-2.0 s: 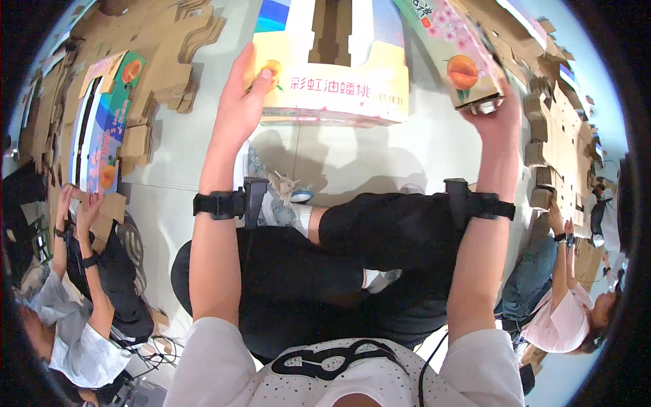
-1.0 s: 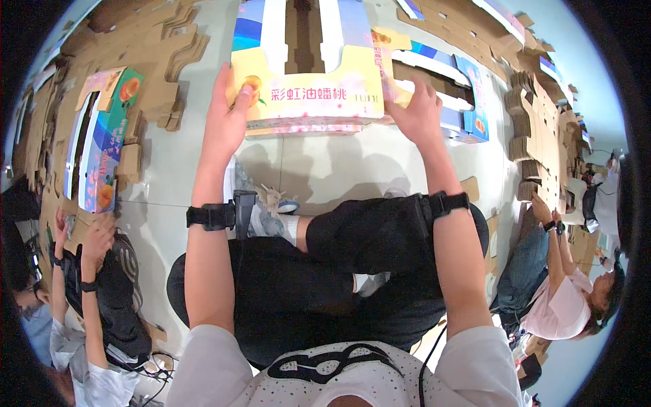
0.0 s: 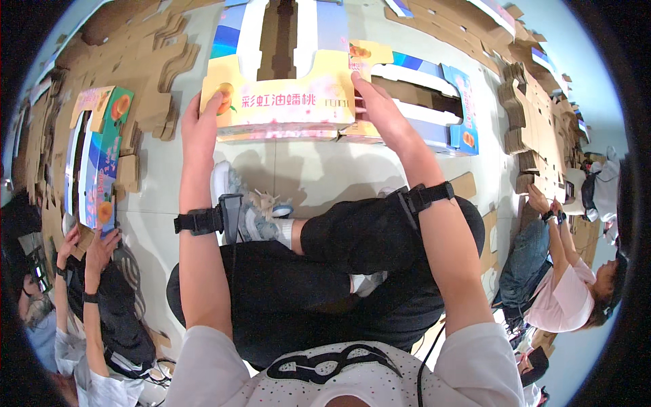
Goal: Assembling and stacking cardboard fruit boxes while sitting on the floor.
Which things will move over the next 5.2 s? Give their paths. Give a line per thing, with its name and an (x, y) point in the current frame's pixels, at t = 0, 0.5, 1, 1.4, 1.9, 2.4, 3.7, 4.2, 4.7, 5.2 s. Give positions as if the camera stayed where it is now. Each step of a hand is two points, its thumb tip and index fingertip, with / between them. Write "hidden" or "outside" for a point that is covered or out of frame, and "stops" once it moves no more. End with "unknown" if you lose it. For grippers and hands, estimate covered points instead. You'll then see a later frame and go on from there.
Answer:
colorful printed peach box: (412, 95) (412, 95) (412, 95) (412, 95) (412, 95) (412, 95) (288, 53) (273, 63) (282, 62) (289, 71)
colorful printed peach box: (280, 61) (366, 43) (509, 116) (507, 135) (499, 133) (544, 160) stops
left hand: (220, 92)/(216, 89) (240, 84)/(249, 84) (247, 99)/(247, 98) (251, 99)/(249, 99) (255, 106)/(250, 100) (260, 111)/(254, 100) (215, 88)/(224, 88) (212, 91)/(213, 104) (227, 91)/(227, 93) (243, 94)/(232, 110)
right hand: (343, 82)/(339, 81) (447, 52)/(437, 56) (549, 171)/(540, 168) (536, 189)/(527, 188) (514, 100)/(514, 95) (356, 71)/(390, 72) (318, 103)/(344, 48) (329, 84)/(355, 65) (328, 78)/(338, 73) (337, 78)/(352, 77)

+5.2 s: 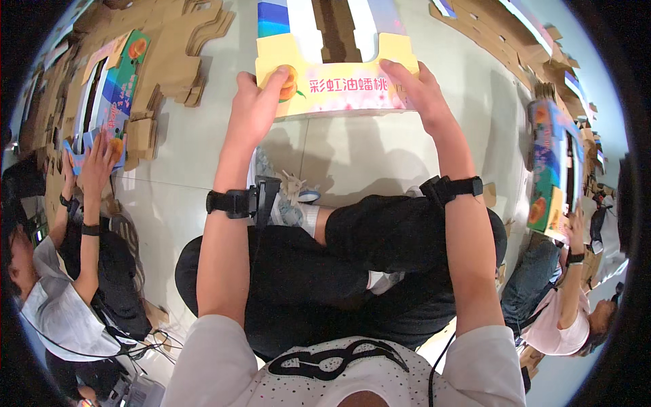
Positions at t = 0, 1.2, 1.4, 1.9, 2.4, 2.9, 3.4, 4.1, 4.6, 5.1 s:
colorful printed peach box: (336, 51) (329, 50) (331, 48) (330, 47) (331, 47) (335, 41) (331, 44) (329, 46) (330, 48) (405, 49)
colorful printed peach box: (319, 109) (319, 109) (319, 109) (319, 109) (319, 109) (319, 109) (319, 109) (319, 109) (319, 109) (309, 64)
left hand: (282, 68)/(265, 84) (269, 64)/(267, 72) (271, 66)/(270, 73) (276, 66)/(272, 71) (273, 65)/(271, 71) (272, 60)/(272, 59) (268, 62)/(262, 60) (274, 63)/(263, 57) (273, 65)/(264, 59) (268, 65)/(274, 72)
right hand: (385, 67)/(395, 68) (377, 64)/(402, 81) (382, 62)/(405, 80) (382, 61)/(405, 76) (381, 59)/(403, 77) (387, 57)/(397, 71) (377, 62)/(392, 74) (354, 82)/(368, 45) (345, 110)/(339, 60) (386, 75)/(416, 49)

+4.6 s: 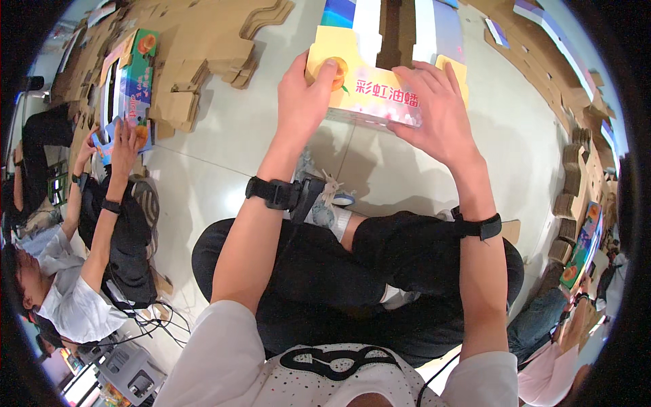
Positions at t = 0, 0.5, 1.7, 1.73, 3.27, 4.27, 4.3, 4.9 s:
colorful printed peach box: (392, 56) (461, 70) (485, 125) (485, 125) (448, 69) (455, 83) (455, 83) (487, 91)
colorful printed peach box: (364, 121) (375, 70) (367, 64) (366, 64) (354, 72) (352, 70) (351, 70) (357, 67)
left hand: (332, 62)/(322, 54) (327, 61)/(330, 69) (351, 107)/(349, 86) (351, 107)/(349, 86) (347, 85)/(335, 70) (359, 82)/(342, 102) (358, 83)/(341, 102) (362, 92)/(351, 101)
right hand: (397, 121)/(400, 70) (441, 94)/(474, 73) (427, 144)/(443, 88) (425, 141)/(443, 87) (447, 107)/(465, 43) (447, 88)/(469, 74) (437, 90)/(465, 71) (476, 129)/(501, 84)

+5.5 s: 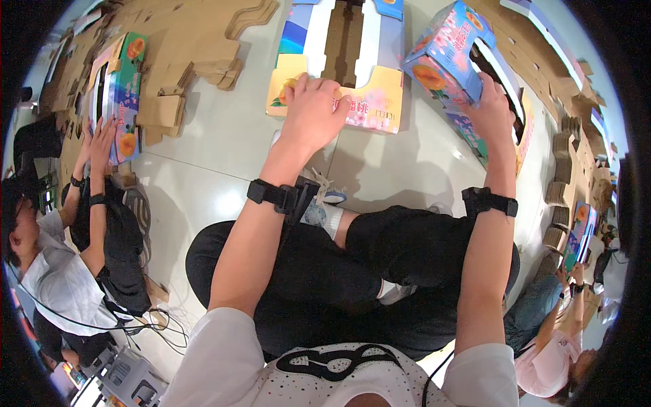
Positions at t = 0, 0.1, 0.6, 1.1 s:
colorful printed peach box: (473, 81) (476, 90) (473, 116) (464, 116)
left hand: (347, 101)/(335, 89) (346, 101)/(335, 87) (335, 94)/(319, 74) (322, 96)/(270, 67)
right hand: (460, 100)/(481, 73) (472, 105)/(485, 86) (411, 108)/(445, 82) (407, 106)/(435, 78)

